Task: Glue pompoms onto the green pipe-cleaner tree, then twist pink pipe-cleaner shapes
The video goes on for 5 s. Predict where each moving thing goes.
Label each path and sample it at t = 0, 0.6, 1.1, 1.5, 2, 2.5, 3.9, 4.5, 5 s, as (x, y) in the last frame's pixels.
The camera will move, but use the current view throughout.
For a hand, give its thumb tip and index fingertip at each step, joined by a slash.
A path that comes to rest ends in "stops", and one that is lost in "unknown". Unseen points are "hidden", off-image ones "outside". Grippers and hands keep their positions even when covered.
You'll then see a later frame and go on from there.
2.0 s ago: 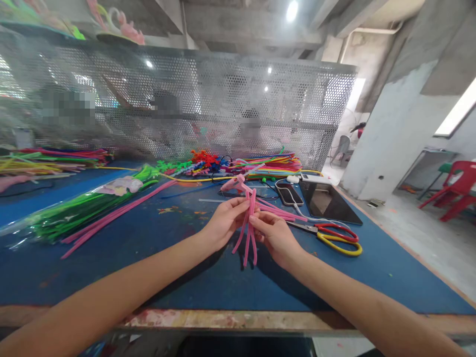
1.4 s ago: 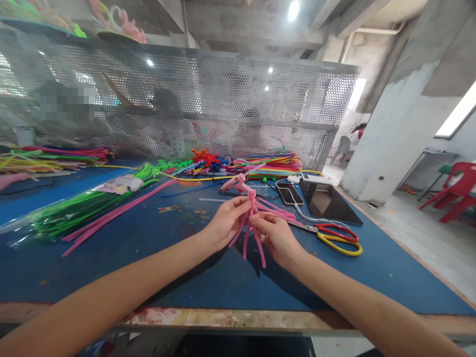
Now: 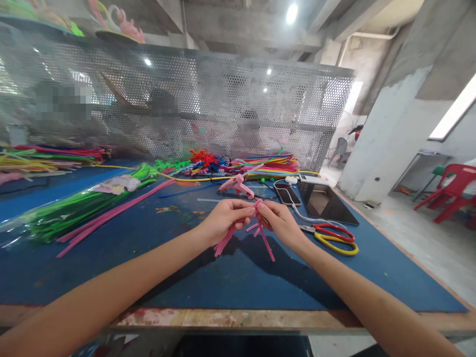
twisted pink pipe-cleaner bundle: (232, 228) (249, 211) (251, 213) (219, 256) (253, 216) (256, 214) (223, 212) (210, 219) (210, 219)
twisted pink pipe-cleaner strands: (274, 212) (274, 212) (274, 212) (274, 212) hidden hidden (262, 209) (251, 213) (259, 214)
left hand: (260, 211)/(259, 211) (259, 215)/(259, 213) (257, 214)/(258, 220) (255, 264)/(240, 259) (251, 203)/(248, 208) (259, 211)/(251, 204) (243, 216)/(246, 214) (260, 211)/(258, 215) (259, 220)/(262, 225)
right hand: (258, 204)/(261, 221) (259, 205)/(262, 218) (259, 207)/(264, 223) (262, 270)/(256, 275) (262, 201)/(263, 210) (260, 204)/(260, 209) (269, 203)/(264, 205) (267, 207)/(260, 200) (269, 197)/(262, 199)

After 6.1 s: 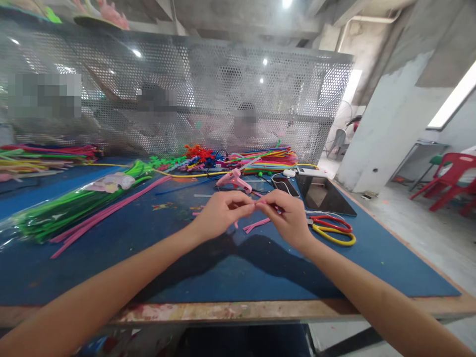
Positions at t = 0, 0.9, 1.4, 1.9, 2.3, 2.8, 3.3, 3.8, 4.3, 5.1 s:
twisted pink pipe-cleaner strands: (245, 206) (220, 196) (217, 237) (219, 200) (217, 194) (231, 205) (239, 204) (241, 201) (235, 203) (219, 214)
left hand: (257, 209)/(255, 215) (246, 210)/(251, 211) (243, 246)/(238, 249) (226, 184)/(228, 178) (223, 183)/(224, 178) (241, 196)/(239, 194) (245, 199)/(243, 197) (244, 198)/(242, 198) (243, 204)/(242, 203) (244, 205)/(245, 206)
right hand: (259, 205)/(256, 209) (253, 202)/(252, 215) (254, 246)/(248, 248) (245, 215)/(246, 216) (244, 208)/(243, 209) (245, 194)/(250, 188) (251, 189)/(260, 186) (252, 185)/(256, 195) (244, 195)/(253, 209) (243, 197)/(249, 208)

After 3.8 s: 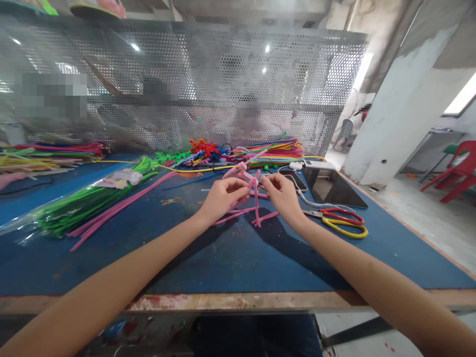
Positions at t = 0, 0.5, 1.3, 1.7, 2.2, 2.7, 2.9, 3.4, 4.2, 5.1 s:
twisted pink pipe-cleaner strands: (249, 193) (242, 196) (227, 207) (232, 184) (225, 233) (233, 185) (234, 201) (225, 194) (224, 186) (225, 185)
V-shaped pink pipe cleaner: (282, 195) (282, 195) (282, 195) (282, 195) (282, 195) hidden hidden hidden (272, 196) (288, 184)
left hand: (252, 191)/(250, 191) (251, 197)/(250, 196) (253, 198)/(252, 199) (251, 194)/(251, 194) (254, 218)/(240, 226) (253, 199)/(253, 192) (251, 202)/(253, 199) (252, 190)/(245, 193) (245, 195)/(244, 192) (249, 193)/(248, 189)
right hand: (260, 177)/(264, 188) (252, 188)/(261, 202) (252, 189)/(257, 201) (253, 185)/(254, 200) (251, 228)/(249, 228) (252, 186)/(261, 201) (252, 188)/(261, 203) (256, 191)/(256, 200) (278, 200)/(281, 198) (304, 159)/(308, 164)

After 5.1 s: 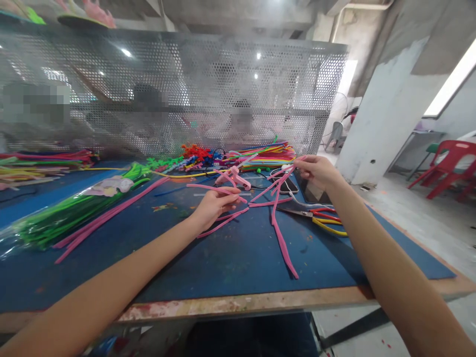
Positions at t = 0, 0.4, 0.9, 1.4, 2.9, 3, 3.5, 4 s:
twisted pink pipe-cleaner strands: (216, 190) (215, 190) (211, 189) (213, 190) (215, 200) (217, 211) (199, 243) (232, 204)
V-shaped pink pipe cleaner: (278, 186) (288, 190) stops
left hand: (240, 197)/(239, 193) (241, 196)/(239, 191) (240, 194)/(237, 188) (241, 194)/(237, 189) (244, 207)/(246, 210) (243, 207)/(242, 213) (236, 235)/(232, 239) (246, 177)/(247, 174)
right hand: (292, 163)/(296, 167) (304, 147)/(298, 148) (250, 191)/(249, 195) (247, 197)/(243, 202) (248, 208)/(253, 211) (248, 212)/(253, 215) (247, 242)/(252, 242) (249, 185)/(248, 189)

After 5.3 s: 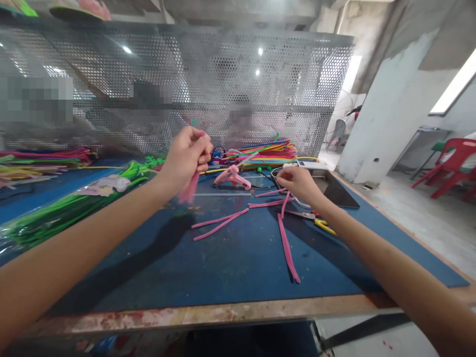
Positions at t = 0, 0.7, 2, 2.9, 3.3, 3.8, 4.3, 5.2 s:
twisted pink pipe-cleaner bundle: (222, 221) (222, 221) (222, 221) (226, 227) (232, 218) (236, 222) (213, 242) (208, 247)
twisted pink pipe-cleaner strands: (192, 178) (197, 208) hidden (194, 219) stops
V-shaped pink pipe cleaner: (284, 195) (283, 191) (291, 216) (300, 205) stops
left hand: (211, 141)/(205, 141) (243, 212)/(243, 216) (242, 206)/(243, 203) (247, 219)/(248, 211) (246, 215)/(248, 215) (246, 221)/(248, 221) (247, 225)/(245, 231) (247, 232)/(246, 239)
right hand: (278, 179)/(278, 183) (299, 184)/(301, 186) (263, 201)/(260, 194) (256, 218)/(257, 215) (255, 217)/(253, 222) (253, 220)/(258, 224) (255, 228)/(262, 233) (257, 231)/(263, 242)

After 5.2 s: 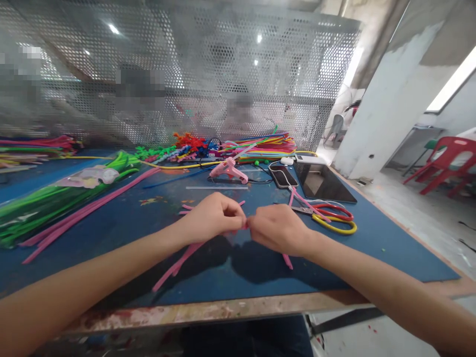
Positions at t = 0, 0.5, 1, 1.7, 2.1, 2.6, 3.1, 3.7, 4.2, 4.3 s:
twisted pink pipe-cleaner bundle: (199, 246) (188, 241) (248, 205) (214, 226) (224, 227) (230, 227) (238, 227) (239, 227) (222, 238) (222, 240)
folded pink pipe-cleaner pair: (286, 259) (286, 259) (286, 259) (270, 220) (252, 226) (250, 228) (250, 231) (251, 231) (250, 223) (249, 224)
left hand: (243, 227)/(242, 235) (244, 217)/(241, 222) (243, 152)/(247, 156) (242, 191)/(240, 190) (247, 192)/(254, 190) (243, 190)/(251, 184) (248, 196)/(245, 186) (249, 196)/(244, 191) (248, 191)/(252, 196) (256, 197)/(256, 197)
right hand: (253, 226)/(260, 238) (269, 198)/(263, 201) (242, 178)/(243, 188) (259, 194)/(260, 201) (252, 195)/(251, 199) (250, 197)/(251, 200) (244, 202)/(248, 206) (246, 201)/(245, 207) (252, 197)/(252, 199) (252, 197)/(252, 198)

